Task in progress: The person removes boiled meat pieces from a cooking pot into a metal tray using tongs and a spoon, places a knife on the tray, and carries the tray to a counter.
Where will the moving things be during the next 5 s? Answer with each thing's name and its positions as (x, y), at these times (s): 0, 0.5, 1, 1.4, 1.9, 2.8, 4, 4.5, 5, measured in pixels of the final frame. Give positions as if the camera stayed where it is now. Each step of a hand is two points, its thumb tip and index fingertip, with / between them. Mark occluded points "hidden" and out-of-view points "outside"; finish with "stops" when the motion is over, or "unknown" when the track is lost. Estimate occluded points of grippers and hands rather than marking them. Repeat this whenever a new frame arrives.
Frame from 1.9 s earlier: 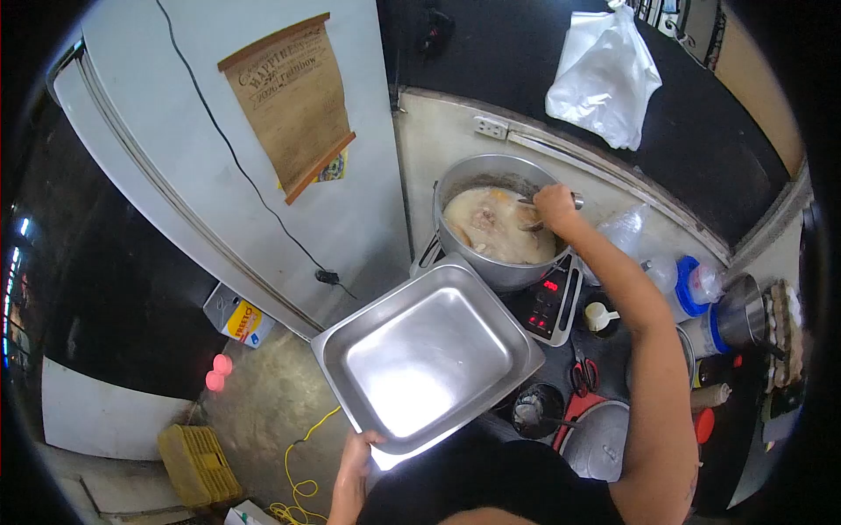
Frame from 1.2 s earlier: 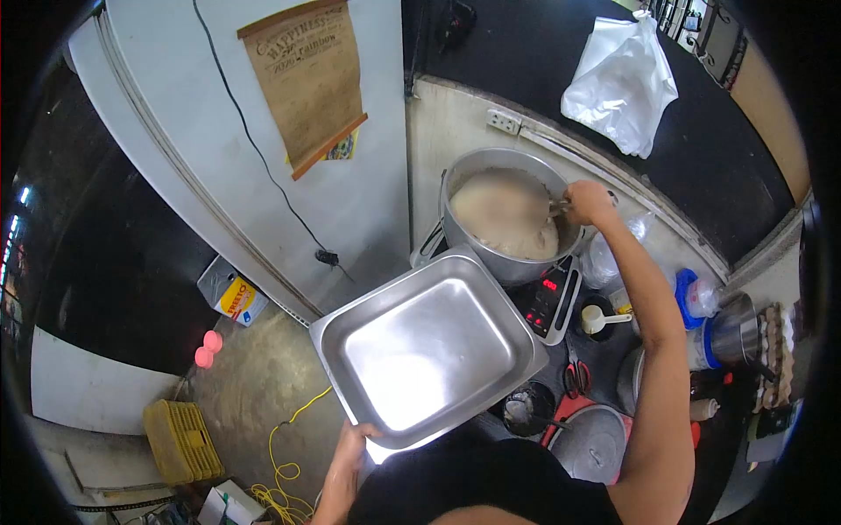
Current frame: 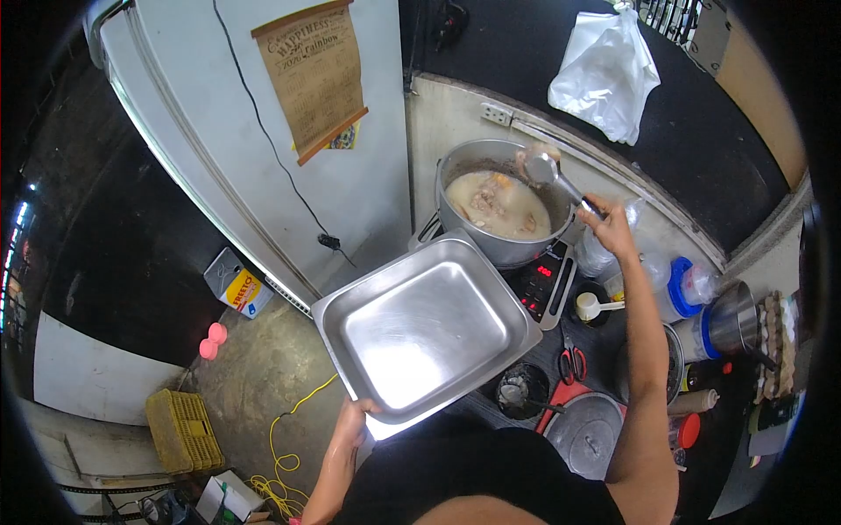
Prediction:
metal tongs: (565, 185) (554, 214) (549, 219) (486, 296) (504, 207) (489, 205) (539, 176) (536, 218) (496, 302)
small boiled meat piece: (537, 157) (533, 186) (529, 189) (458, 291) (456, 292) (455, 287) (454, 287) (454, 284) (448, 282)
browned tapered meat piece: hidden hidden hidden hidden hidden hidden (508, 153) (502, 201) (451, 333)
right hand: (580, 215)/(586, 198) (572, 238)/(577, 220) (566, 251)/(571, 232) (519, 306)/(516, 281) (529, 224)/(534, 200) (509, 214)/(511, 203) (564, 201)/(568, 182) (562, 240)/(563, 221) (531, 311)/(527, 291)

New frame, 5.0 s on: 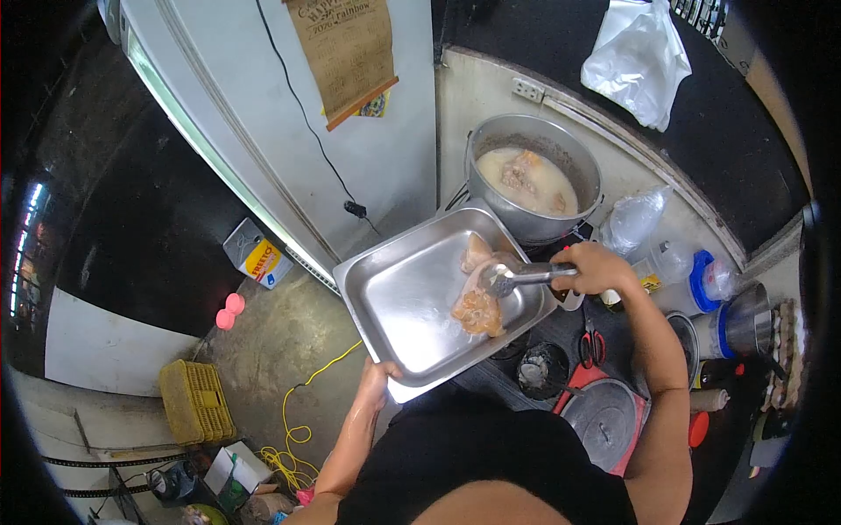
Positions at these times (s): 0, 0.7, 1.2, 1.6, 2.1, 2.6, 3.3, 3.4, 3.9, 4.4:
metal tongs: (527, 276) (553, 244) (603, 315) (589, 160) (565, 191) (570, 194) (567, 182) (558, 187) (542, 197) (545, 205)
small boiled meat piece: (477, 253) (479, 242) stops
right hand: (561, 287)/(558, 267) (613, 247)/(595, 235) (684, 303)/(651, 237) (637, 184)/(639, 177) (579, 193)/(587, 187) (585, 189)/(587, 181) (587, 181)/(587, 175) (579, 187)/(579, 179) (548, 181)/(549, 176) (545, 191)/(534, 176)

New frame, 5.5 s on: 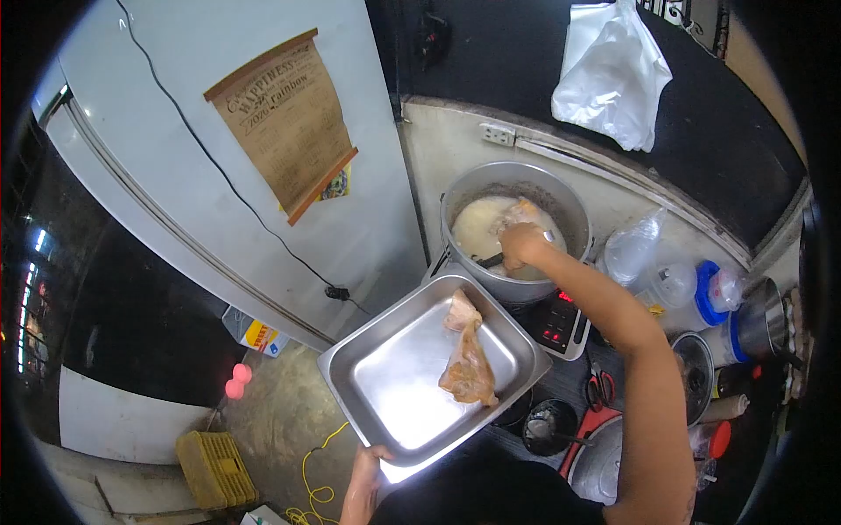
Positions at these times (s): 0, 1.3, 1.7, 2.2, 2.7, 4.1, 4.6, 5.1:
rectangular steel tray: (435, 371) (433, 370) (432, 369) (433, 369) (431, 372) (425, 369) (424, 373) (445, 393)
metal tongs: (493, 261) (499, 251) (499, 247) (531, 238) (541, 238) (531, 242) (439, 358) (503, 375)
small boiled meat piece: (461, 311) (461, 309) (460, 310) (459, 309) (458, 311) (449, 308) (450, 308) (486, 334)
browned tapered meat piece: (468, 373) (467, 370) (467, 370) (467, 369) (466, 371) (461, 370) (462, 374) (477, 409)
broad meat piece with skin: hidden hidden (493, 258) (492, 240) (500, 240) (482, 252) (420, 340) (452, 367)
right hand: (518, 264)/(518, 250) (514, 259)/(533, 249) (520, 251)/(532, 248) (554, 248)/(558, 245) (559, 244)/(570, 248) (572, 254)/(581, 256) (481, 361)/(486, 351) (544, 391)/(544, 347)

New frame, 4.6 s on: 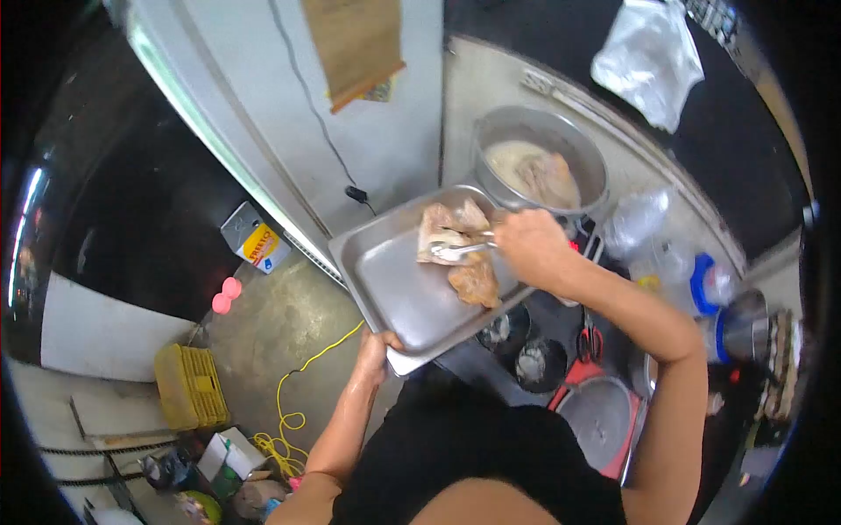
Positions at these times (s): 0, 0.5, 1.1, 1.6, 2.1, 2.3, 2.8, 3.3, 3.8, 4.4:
rectangular steel tray: (438, 276) (449, 304) (511, 319) stops
metal tongs: (467, 245) (526, 269) (569, 346) (594, 305) (575, 186) (550, 184) (552, 174) (556, 158) (565, 168) (544, 156)
small boiled meat piece: (472, 217) (501, 250) (573, 319) stops
browned tapered meat piece: (474, 281) (480, 325) (517, 360) stops
broad meat piece with skin: (443, 235) (463, 275) (535, 308) stops
large bony meat chunk: (547, 179) (547, 179) (547, 179) (547, 179) (547, 179) (547, 179) (537, 165) (527, 161) (532, 166) (516, 161)
left hand: (395, 345)/(394, 323) (381, 365)/(380, 345) (438, 323)/(449, 313) (442, 320)/(450, 311) (444, 321)/(450, 306) (450, 316)/(451, 290) (447, 317)/(453, 295) (448, 319)/(448, 295) (450, 317)/(452, 294) (451, 313)/(455, 292)
right hand: (506, 254)/(512, 246) (563, 292)/(566, 250) (592, 374)/(603, 342) (616, 339)/(628, 308) (594, 199)/(606, 186) (564, 193)/(574, 182) (565, 180)/(580, 176) (576, 168)/(588, 166) (577, 181)/(587, 168) (566, 163)/(566, 157)

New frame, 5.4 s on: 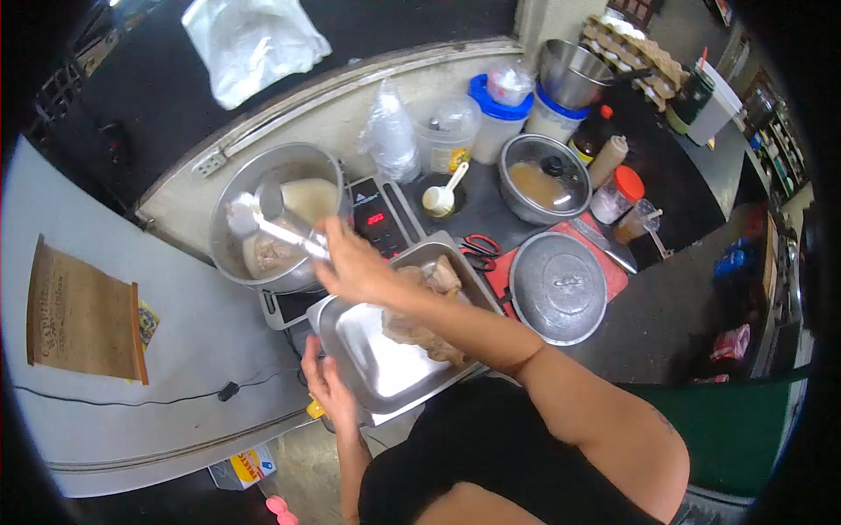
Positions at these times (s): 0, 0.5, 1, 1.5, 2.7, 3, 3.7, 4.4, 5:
metal tongs: (280, 230) (406, 278) (241, 272) (227, 281) (227, 319) (229, 314) (228, 311) stops
large bony meat chunk: (269, 251) (269, 251) (269, 251) (269, 251) (269, 251) (266, 243) (263, 239) (251, 250) (248, 253)
wide-bladed kitchen knife: (602, 244) (602, 244) (602, 244) (627, 244) (256, 231) (255, 233) (277, 229) (282, 227) (285, 223)
left hand: (330, 356)/(308, 340) (415, 295)/(427, 283) (259, 312)/(247, 309) (237, 313)/(240, 311) (240, 343)/(245, 332) (242, 340)/(247, 330) (241, 337)/(245, 326) (242, 338)/(245, 327) (236, 333)/(241, 323)
right hand: (322, 261)/(326, 230) (511, 291)/(498, 276) (609, 257)/(612, 238) (647, 259)/(647, 227) (271, 207)/(267, 200) (267, 213)/(263, 206) (295, 220)/(293, 206) (300, 210)/(304, 194) (299, 210)/(306, 195)

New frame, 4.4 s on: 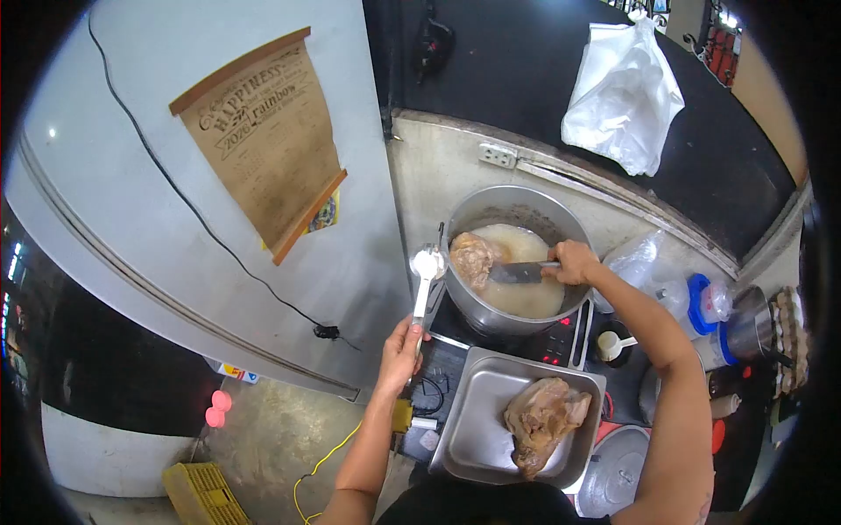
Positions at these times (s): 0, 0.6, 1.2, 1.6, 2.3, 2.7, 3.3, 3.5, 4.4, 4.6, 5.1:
metal tongs: (423, 291) (422, 285) (494, 215) (501, 238) (492, 240) (489, 237) (492, 241) (491, 241) (486, 235) (482, 232) (480, 227)
large bony meat chunk: (473, 259) (480, 263) (486, 266) (485, 266) (490, 263) (494, 268) (497, 272) (497, 271) (488, 266) (500, 257) (516, 242)
wide-bladed kitchen knife: (523, 273) (529, 273) (526, 278) (522, 280) (520, 275) (524, 273) (521, 281) (515, 281) (523, 278) (526, 268) (529, 253)
left hand: (417, 326)/(421, 316) (418, 317)/(422, 310) (485, 225)/(461, 216) (490, 231)/(482, 209) (481, 232)/(477, 220) (475, 230)/(472, 213) (480, 236)/(475, 222) (480, 233)/(473, 221) (470, 233)/(464, 221) (464, 230)/(455, 220) (453, 226)/(443, 222)
right hand: (547, 275)/(555, 264) (546, 274)/(558, 267) (547, 281)/(553, 270) (551, 280)/(548, 278) (547, 279)/(544, 274) (553, 280)/(550, 275) (555, 296)/(552, 290) (544, 293)/(540, 288) (545, 294)/(548, 286) (548, 292)/(551, 278) (552, 284)/(556, 271)

